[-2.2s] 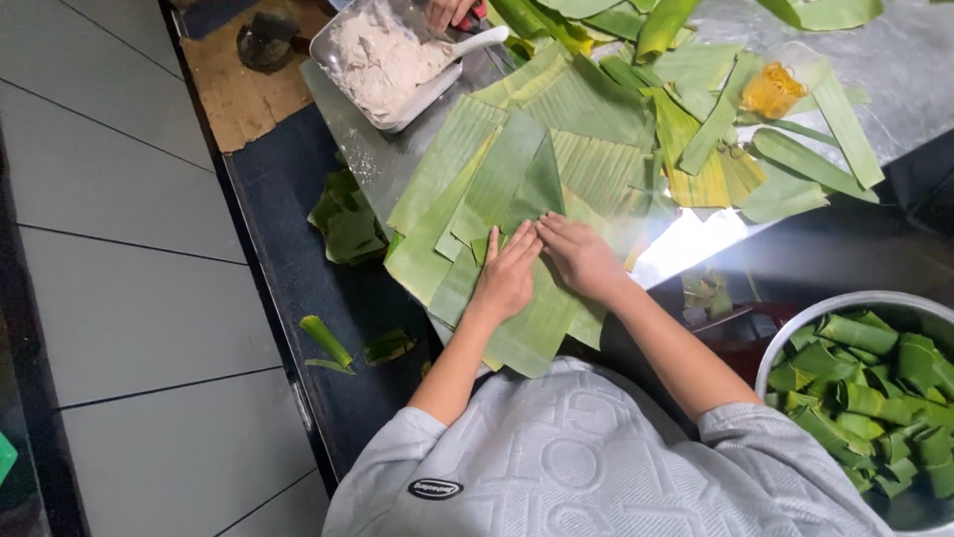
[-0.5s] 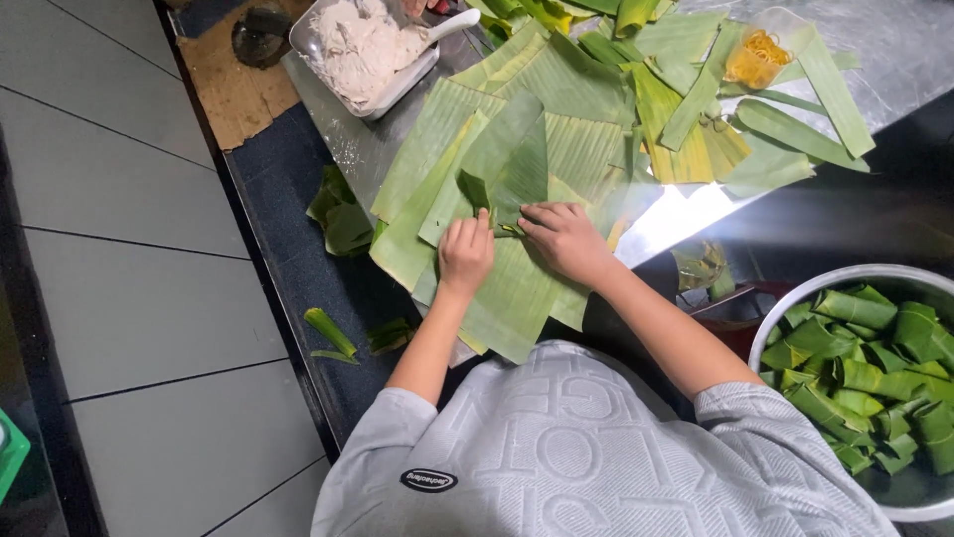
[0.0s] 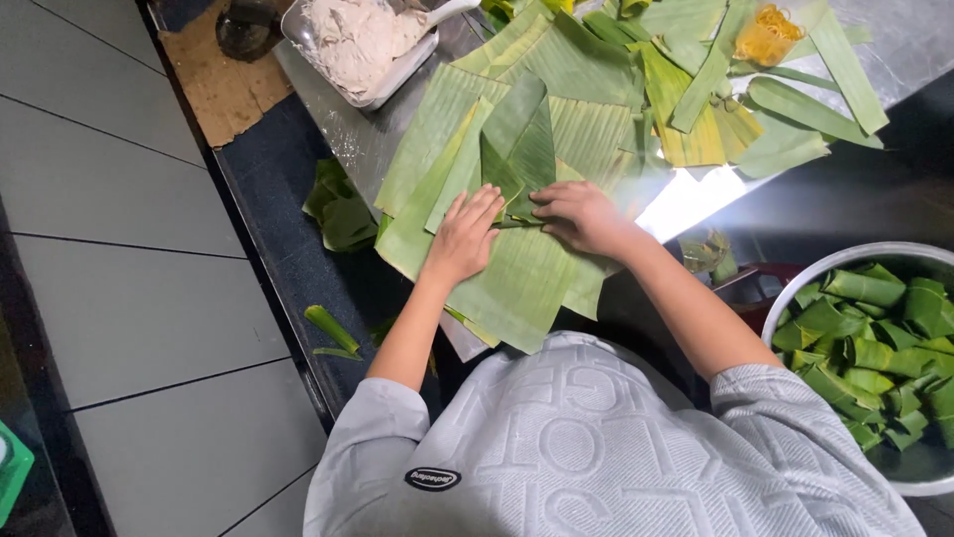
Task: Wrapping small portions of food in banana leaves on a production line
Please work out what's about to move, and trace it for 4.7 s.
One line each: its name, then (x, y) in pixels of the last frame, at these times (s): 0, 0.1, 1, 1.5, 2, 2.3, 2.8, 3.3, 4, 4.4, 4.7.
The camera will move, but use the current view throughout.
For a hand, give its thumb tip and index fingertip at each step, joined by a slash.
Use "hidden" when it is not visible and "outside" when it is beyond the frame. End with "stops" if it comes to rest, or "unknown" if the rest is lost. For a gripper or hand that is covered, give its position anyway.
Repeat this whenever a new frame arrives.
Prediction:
dark green banana leaf parcel: (514, 167) (514, 167) (507, 167) (512, 168) (515, 165) (517, 168) (518, 164) (517, 154) (498, 165) (491, 176) (488, 176)
left hand: (498, 227)/(504, 198) (500, 229)/(505, 199) (481, 219)/(471, 211) (487, 219)/(487, 206) (510, 231)/(498, 203) (497, 235)/(503, 196) (495, 208)/(497, 175) (490, 176)/(498, 164) (471, 173)/(473, 173) (466, 184)/(437, 179) (467, 189)/(440, 167)
right hand: (540, 228)/(536, 215) (541, 229)/(534, 212) (540, 226)/(532, 209) (540, 226)/(532, 210) (539, 225)/(531, 208) (544, 227)/(533, 208) (548, 199)/(537, 190) (544, 172)/(540, 174) (530, 180)/(522, 179) (523, 190)/(518, 188) (516, 201)/(515, 192)

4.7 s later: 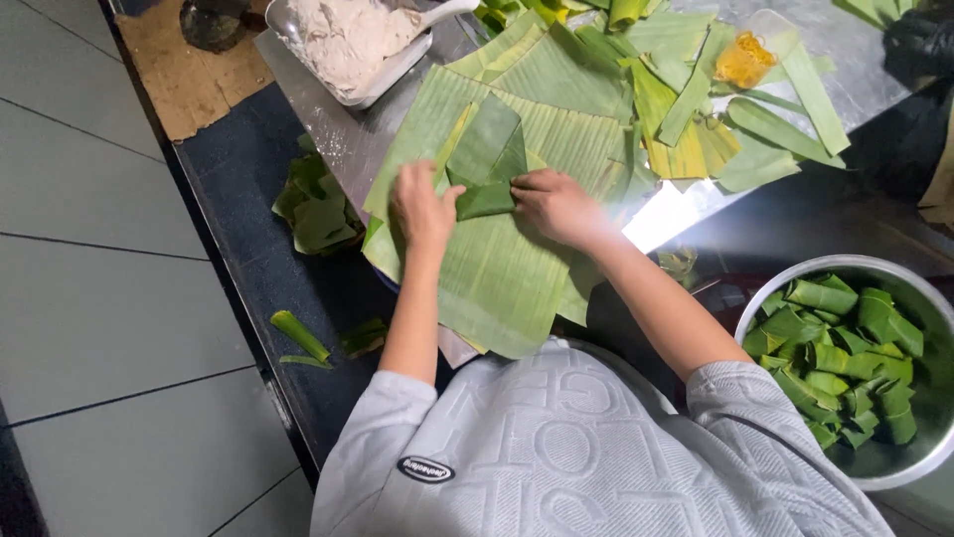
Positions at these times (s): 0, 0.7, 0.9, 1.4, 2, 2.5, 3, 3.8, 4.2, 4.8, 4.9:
dark green banana leaf parcel: (484, 179) (483, 162) (479, 161) (484, 164) (477, 143) (479, 131) (508, 217) (525, 223) (547, 234) (567, 242) (574, 243)
left hand: (462, 191)/(435, 168) (449, 172)/(463, 160) (453, 164)/(456, 157) (468, 193)/(472, 168) (454, 146)/(461, 123) (467, 143)/(473, 121) (516, 236)/(513, 213) (540, 246)/(534, 206) (529, 237)/(537, 223) (562, 243)/(562, 217) (566, 246)/(569, 225)
right hand: (513, 205)/(512, 195) (511, 157)/(508, 157) (506, 151)/(502, 151) (503, 183)/(494, 163) (496, 156)/(484, 126) (496, 138)/(495, 128) (520, 238)/(517, 215) (546, 226)/(553, 209) (577, 197)/(540, 201) (591, 236)/(568, 228) (601, 241)/(577, 232)

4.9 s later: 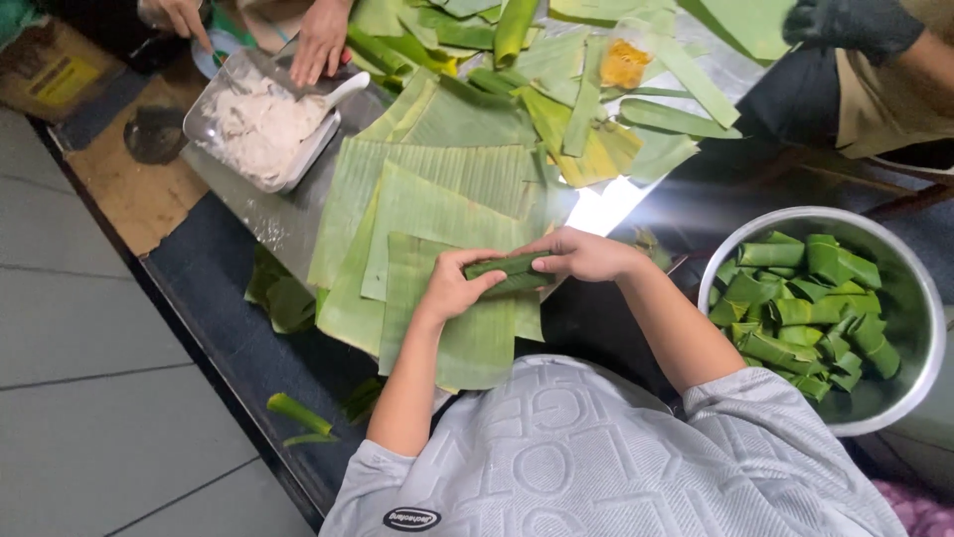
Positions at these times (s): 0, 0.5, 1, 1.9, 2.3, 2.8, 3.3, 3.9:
dark green banana leaf parcel: (510, 273) (500, 274) (483, 251) (484, 240) (478, 241) (473, 244) (497, 240) (492, 262)
left hand: (505, 277)/(503, 256) (513, 271)/(512, 282) (482, 253)/(491, 256) (483, 242)/(494, 246) (479, 242)/(489, 250) (483, 240)/(488, 239) (499, 246)/(502, 240) (493, 266)/(480, 208)
right hand: (530, 266)/(508, 263) (512, 267)/(503, 252) (616, 39)/(612, 39) (643, 25)/(639, 21) (649, 24)/(642, 14) (528, 185)/(526, 171) (520, 235)/(516, 217) (521, 302)/(501, 250)

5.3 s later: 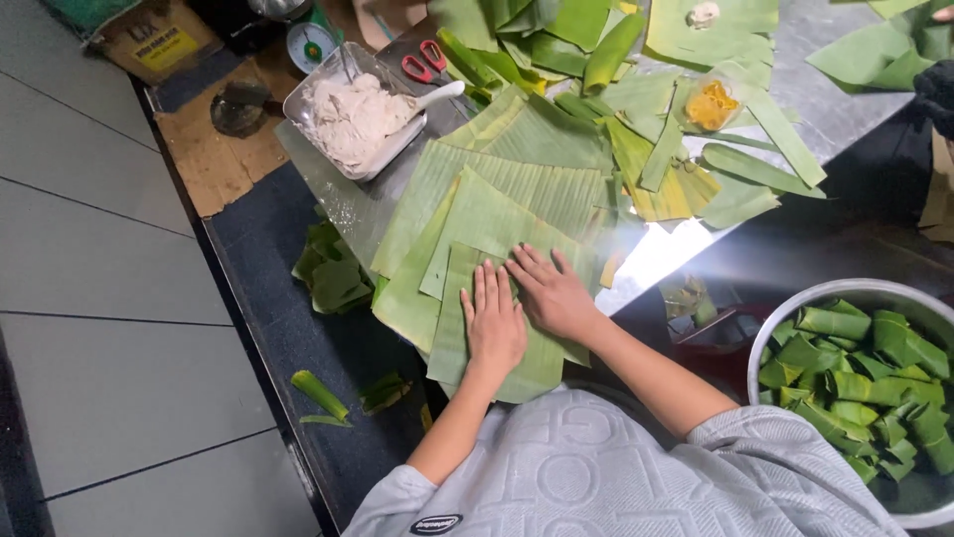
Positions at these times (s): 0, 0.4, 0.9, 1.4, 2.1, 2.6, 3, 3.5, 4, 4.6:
dark green banana leaf parcel: hidden hidden (509, 288) (500, 291) (502, 297) (500, 282) (503, 275) (551, 310) hidden hidden
square banana leaf sheet: (489, 321) (489, 321) (489, 321) (489, 321) (489, 321) (489, 321) (489, 321) (489, 321) (489, 321) (518, 310)
left hand: (520, 309)/(501, 271) (523, 319)/(505, 278) (515, 316)/(501, 276) (500, 301)/(493, 280) (489, 323)/(498, 281) (492, 303)/(483, 266) (478, 290)/(483, 279) (528, 319)/(523, 303) (455, 374)/(436, 368) (480, 271)/(461, 238)
right hand: (525, 296)/(507, 261) (526, 293)/(505, 262) (518, 285)/(499, 269) (505, 301)/(497, 274) (504, 318)/(502, 278) (520, 294)/(515, 258) (528, 283)/(521, 254) (556, 326)/(546, 303) (663, 326)/(658, 303) (690, 297)/(700, 285)

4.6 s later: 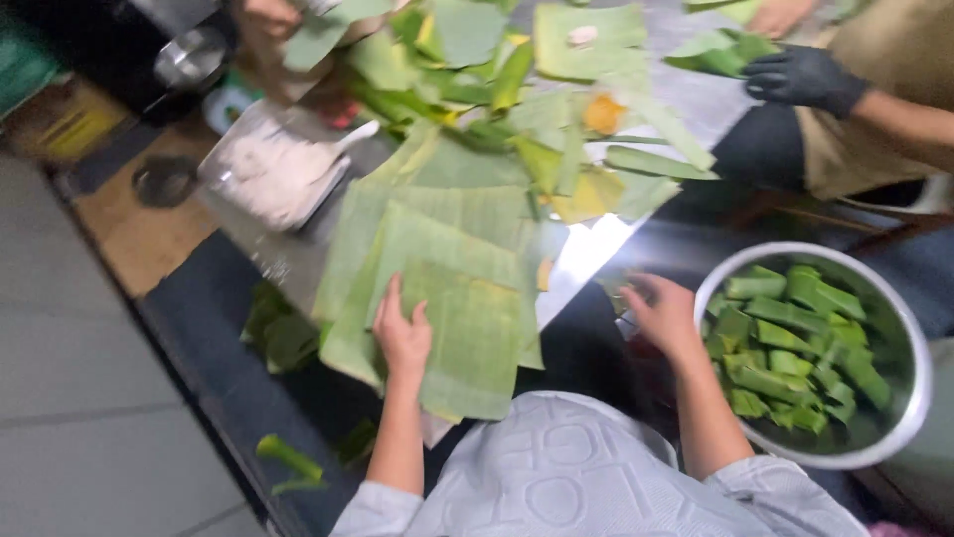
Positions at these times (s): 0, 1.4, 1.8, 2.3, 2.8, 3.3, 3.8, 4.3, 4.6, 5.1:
banana leaf with a ball of filling: (587, 40) (590, 39) (462, 18) (416, 243) (418, 266) (431, 295) (433, 301) (443, 305) (447, 305) (459, 305)
square banana leaf sheet: (462, 337) (418, 283) (417, 282) (381, 300) (371, 289) (388, 259) (384, 258) (385, 266) stops
left hand: (421, 306)/(395, 277) (484, 322)/(462, 276) (484, 325)/(468, 276) (433, 344)/(442, 340) (359, 350)/(357, 349) (375, 326)/(352, 302) (415, 359)/(427, 344) (462, 353)/(467, 354) (429, 325)/(435, 310) (400, 280)/(397, 260)
right hand: (623, 292)/(630, 279) (527, 96)/(543, 86) (492, 108)/(486, 53) (472, 303)/(451, 281) (467, 326)/(444, 304) (456, 377)/(430, 358) (518, 327)/(498, 284) (483, 360)/(467, 351) (553, 302)/(539, 294) (470, 384)/(460, 362)

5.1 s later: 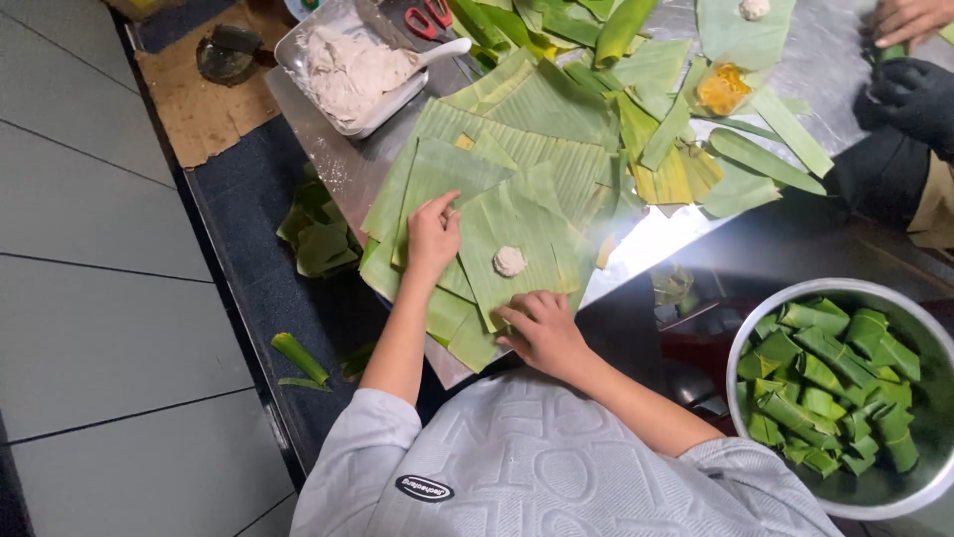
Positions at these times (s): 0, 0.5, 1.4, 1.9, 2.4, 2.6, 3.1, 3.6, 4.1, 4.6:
banana leaf with a ball of filling: (517, 257) (485, 261) (512, 253) (509, 249) (505, 259) (506, 260) (502, 258) (501, 263) (504, 265) (491, 258)
left hand: (454, 214)/(457, 193) (455, 317)/(458, 297) (492, 257)/(485, 265) (488, 256)/(487, 253) (493, 262)/(488, 249) (495, 268)/(489, 251) (498, 261)/(485, 250) (499, 271)/(486, 249) (499, 275)/(487, 250) (513, 302)/(512, 276)
right hand: (500, 336)/(497, 312) (559, 279)/(548, 277) (546, 237)/(557, 209) (492, 300)/(494, 258) (492, 302)/(498, 265) (496, 304)/(501, 268) (494, 291)/(498, 266) (495, 297)/(501, 272) (502, 296)/(504, 277) (519, 288)/(514, 270)

